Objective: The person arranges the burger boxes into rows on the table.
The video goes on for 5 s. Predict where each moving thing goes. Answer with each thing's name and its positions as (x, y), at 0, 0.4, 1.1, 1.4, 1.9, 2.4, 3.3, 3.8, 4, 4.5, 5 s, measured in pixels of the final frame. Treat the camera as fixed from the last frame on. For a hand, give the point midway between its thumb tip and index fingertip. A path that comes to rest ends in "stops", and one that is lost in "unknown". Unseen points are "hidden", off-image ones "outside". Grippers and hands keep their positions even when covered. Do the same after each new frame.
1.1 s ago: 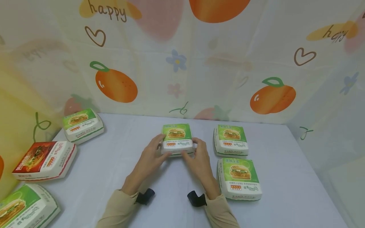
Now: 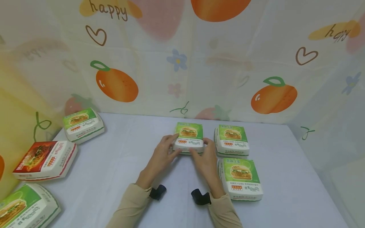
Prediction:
left hand: (177, 142) (178, 142) (179, 143) (179, 142) (178, 142) (176, 141) (156, 147) (140, 153) (133, 156) (115, 161) (94, 167)
right hand: (194, 143) (198, 143) (199, 142) (200, 142) (200, 140) (194, 140) (173, 146) (162, 153) (155, 158) (143, 167) (128, 173)

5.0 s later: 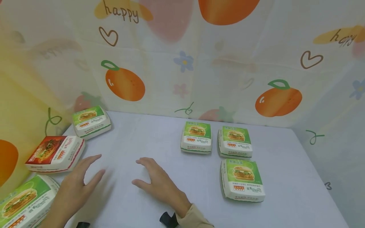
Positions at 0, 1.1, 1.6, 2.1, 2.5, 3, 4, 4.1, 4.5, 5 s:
green and white burger box: (27, 202) (27, 202) (33, 200) (47, 199) (57, 198) (65, 197) (97, 181) (100, 180) (111, 175) (126, 172)
left hand: (101, 162) (39, 172) (22, 186) unknown
right hand: (132, 169) (112, 178) (103, 182) (98, 185) (98, 187) (87, 197) (112, 180) (114, 179) (125, 175) (138, 175)

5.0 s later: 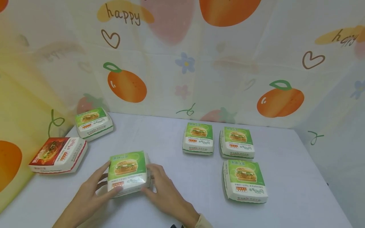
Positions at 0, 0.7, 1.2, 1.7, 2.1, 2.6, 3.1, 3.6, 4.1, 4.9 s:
green and white burger box: (128, 173) (147, 173) (159, 174) (167, 173) (175, 174) (185, 175) (194, 173) (197, 173) stops
left hand: (115, 172) (133, 172) (146, 174) (154, 173) (162, 174) (172, 174) (182, 172) (185, 171) stops
right hand: (140, 176) (158, 178) (169, 179) (175, 178) (183, 177) (193, 178) (200, 176) (203, 176) stops

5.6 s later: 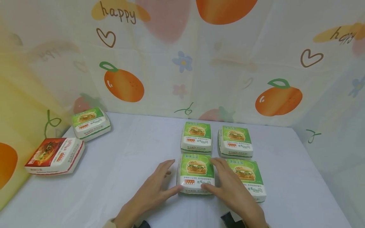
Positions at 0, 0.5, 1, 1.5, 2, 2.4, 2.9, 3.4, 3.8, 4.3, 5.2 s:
red and white burger box: (55, 156) (55, 156) (55, 156) (55, 156) (55, 156) (55, 156) (55, 155) (56, 155) (58, 155) (60, 156) (84, 159)
left hand: (176, 172) (161, 172) (144, 168) (116, 160) (99, 161) (84, 160) (65, 157) (48, 159) (41, 156) (43, 159) (70, 160)
right hand: (201, 171) (186, 170) (167, 173) (145, 174) (127, 171) (122, 167) (117, 165) (112, 163) (106, 164) (105, 162) (99, 161)

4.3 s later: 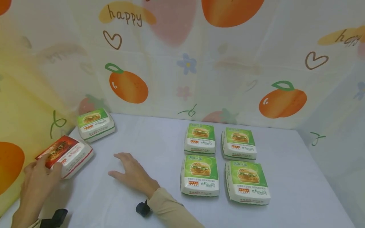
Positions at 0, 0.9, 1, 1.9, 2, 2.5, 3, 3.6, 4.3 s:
red and white burger box: (66, 156) (90, 159) (91, 159) (112, 151) (114, 150) (128, 147) (137, 145) (146, 141) (155, 137)
left hand: (49, 159) (75, 160) (77, 159) (98, 153) (101, 152) (113, 149) (123, 148) (134, 144) (141, 140)
right hand: (109, 162) (104, 162) (105, 161) (124, 152) (126, 152) (137, 152) (145, 151) (153, 149) (158, 147)

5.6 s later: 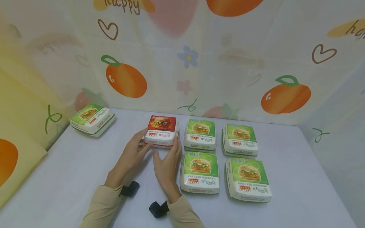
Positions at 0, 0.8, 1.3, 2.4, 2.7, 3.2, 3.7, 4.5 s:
left hand: (147, 136) (144, 135) (141, 133) (114, 130) (97, 127) (78, 123) (74, 119) (84, 119)
right hand: (162, 142) (163, 140) (155, 138) (129, 140) (124, 137) (119, 131) (113, 125) (114, 125)

